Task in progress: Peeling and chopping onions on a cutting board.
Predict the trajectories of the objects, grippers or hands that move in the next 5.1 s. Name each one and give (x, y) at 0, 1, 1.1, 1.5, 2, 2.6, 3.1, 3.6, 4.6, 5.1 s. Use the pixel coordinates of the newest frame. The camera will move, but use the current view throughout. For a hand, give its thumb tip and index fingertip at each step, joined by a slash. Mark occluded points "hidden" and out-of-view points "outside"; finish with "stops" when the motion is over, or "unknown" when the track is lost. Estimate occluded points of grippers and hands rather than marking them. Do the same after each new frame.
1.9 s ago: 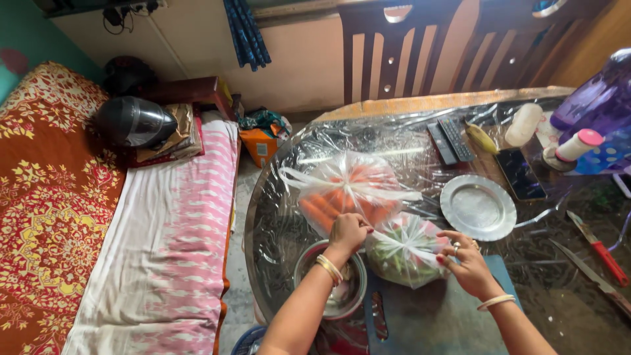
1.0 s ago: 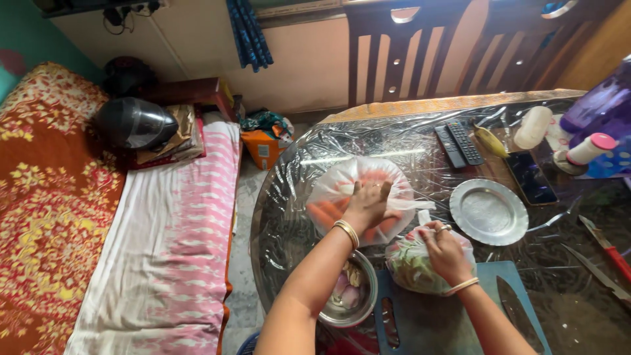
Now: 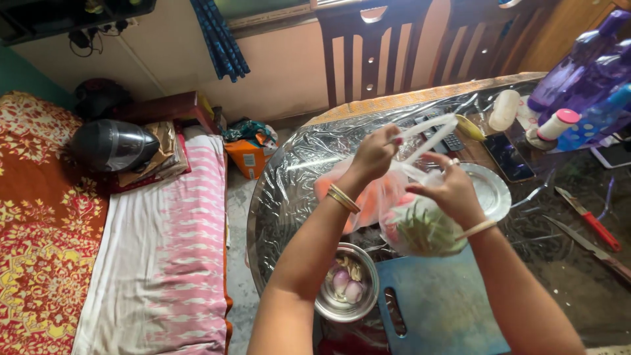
plastic bag of carrots: (357, 195) outside outside outside outside outside outside outside outside hidden
plastic bag of green beans: (426, 227) outside outside outside outside outside outside outside outside hidden
left hand: (399, 137)/(398, 138) (455, 203)/(468, 177) (450, 208)/(464, 188) (410, 188)/(419, 175) unknown
right hand: (408, 187)/(423, 155) outside outside outside outside outside outside outside outside (606, 341)/outside

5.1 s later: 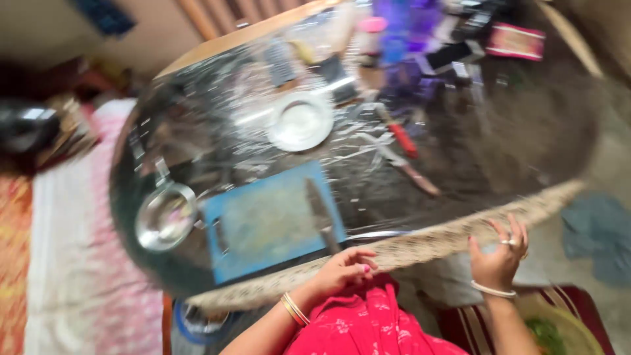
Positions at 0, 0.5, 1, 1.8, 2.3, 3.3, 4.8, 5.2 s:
large dark-bladed knife: (321, 217) (321, 217) (336, 185) (301, 179) stops
pink onion: hidden (190, 183) (190, 183) (190, 183) (190, 183) hidden (198, 182) (209, 181)
left hand: (366, 272)/(375, 260) (250, 241)/(247, 231) (212, 216)/(195, 216) (231, 186)/(237, 184) (232, 187)/(236, 190) (193, 201)/(198, 190) (189, 185)/(189, 181) (190, 185)/(189, 183)
right hand: (471, 239)/(491, 222) (395, 194)/(406, 174) (389, 226)/(389, 201) (344, 204)/(346, 183) (320, 200)/(320, 186) (230, 190)/(238, 188) (205, 191)/(211, 181) (226, 194)/(232, 179)

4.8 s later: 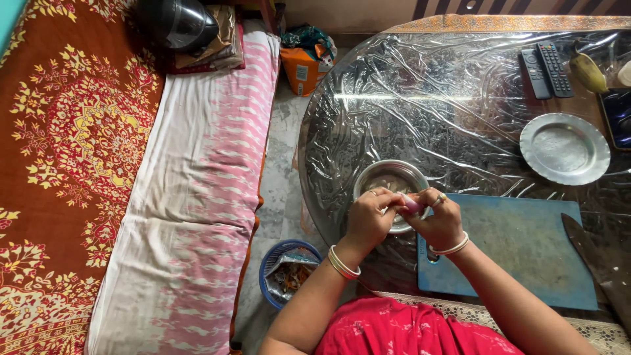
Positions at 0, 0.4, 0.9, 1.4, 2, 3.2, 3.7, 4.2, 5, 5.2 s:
pink onion: (411, 204) (415, 203) (413, 206) (413, 209) (427, 209) (427, 188) (406, 196) (411, 201) (408, 195) (416, 194)
left hand: (401, 205)/(401, 200) (403, 205)/(400, 202) (399, 211)/(405, 209) (398, 217)/(403, 211) (326, 222)/(323, 222) (292, 213)/(291, 212) (401, 208)/(404, 200) (398, 208)/(401, 206) (389, 212)/(389, 203) (325, 230)/(323, 225)
right hand: (400, 211)/(416, 204) (411, 218)/(417, 201) (411, 222)/(415, 206) (418, 221)/(412, 202) (447, 211)/(431, 193) (447, 196)/(442, 183) (419, 202)/(412, 183) (425, 203)/(410, 190) (426, 195)/(411, 184) (430, 195)/(421, 184)

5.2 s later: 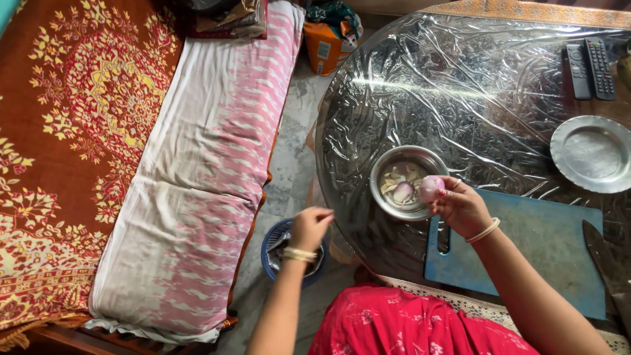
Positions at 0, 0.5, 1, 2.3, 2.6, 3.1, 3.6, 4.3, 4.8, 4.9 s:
pink onion: (432, 188) (461, 186) hidden (474, 200) hidden hidden hidden hidden hidden hidden
pale pink-white onion: (402, 192) (402, 192) (402, 192) (402, 192) (402, 192) hidden hidden (401, 176) (415, 179) (415, 182)
left hand: (332, 218)/(331, 213) (299, 250)/(299, 250) (314, 237)/(315, 233) (321, 223)/(321, 219) (327, 220)/(327, 215) (319, 225)/(319, 220) (320, 224)/(321, 220) (402, 190)/(398, 174) (406, 187)/(406, 180) (408, 188)/(405, 183)
right hand: (443, 191)/(434, 178) (472, 189)/(462, 170) (404, 177)/(404, 167) (463, 206)/(477, 191) (455, 210)/(460, 188) (397, 192)/(396, 177) (388, 187)/(397, 178) (419, 182)/(407, 168) (415, 195)/(412, 177) (414, 198)/(411, 180)

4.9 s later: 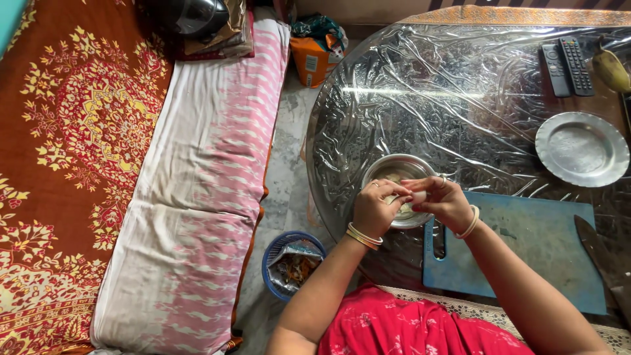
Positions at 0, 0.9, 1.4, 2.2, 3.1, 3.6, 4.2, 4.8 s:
left hand: (409, 198)/(406, 194) (408, 202)/(408, 197) (413, 201)/(408, 197) (408, 202)/(413, 196) (400, 199)/(398, 196) (389, 195)/(389, 196) (407, 209)/(408, 201) (404, 214)/(406, 209)
right hand: (416, 207)/(412, 189) (420, 209)/(421, 190) (417, 212)/(430, 203) (420, 214)/(423, 199) (409, 210)/(411, 192) (417, 211)/(420, 194) (415, 210)/(416, 193) (420, 215)/(414, 196)

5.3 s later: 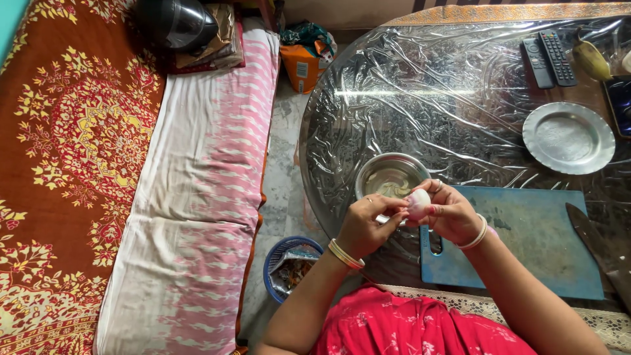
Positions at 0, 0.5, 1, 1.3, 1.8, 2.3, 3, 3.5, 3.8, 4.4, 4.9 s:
large dark-bladed knife: (597, 251) (597, 251) (597, 251) (597, 251) (597, 251) (537, 213) (597, 228) (613, 225) outside outside outside
pale pink-white onion: (418, 203) (432, 186) (406, 169) (390, 159) (483, 211) (493, 218) (512, 233) (526, 245) (535, 232) (567, 225) (489, 202)
left hand: (402, 214)/(402, 205) (286, 245)/(287, 244) (295, 260)/(296, 257) (293, 256)/(292, 254) (319, 221)/(322, 217) (455, 222)/(463, 206) (508, 251)/(515, 221) (521, 257)/(530, 236) (532, 248)/(538, 223) (568, 245)/(571, 212) (491, 214)/(492, 191)
right hand: (431, 205)/(419, 188) (439, 189)/(435, 174) (392, 178)/(386, 165) (382, 166)/(384, 151) (466, 217)/(485, 203) (527, 257)/(538, 237) (540, 255)/(536, 259) (543, 254)/(533, 252) (562, 244)/(557, 240) (577, 236)/(587, 227) (564, 231)/(569, 221)

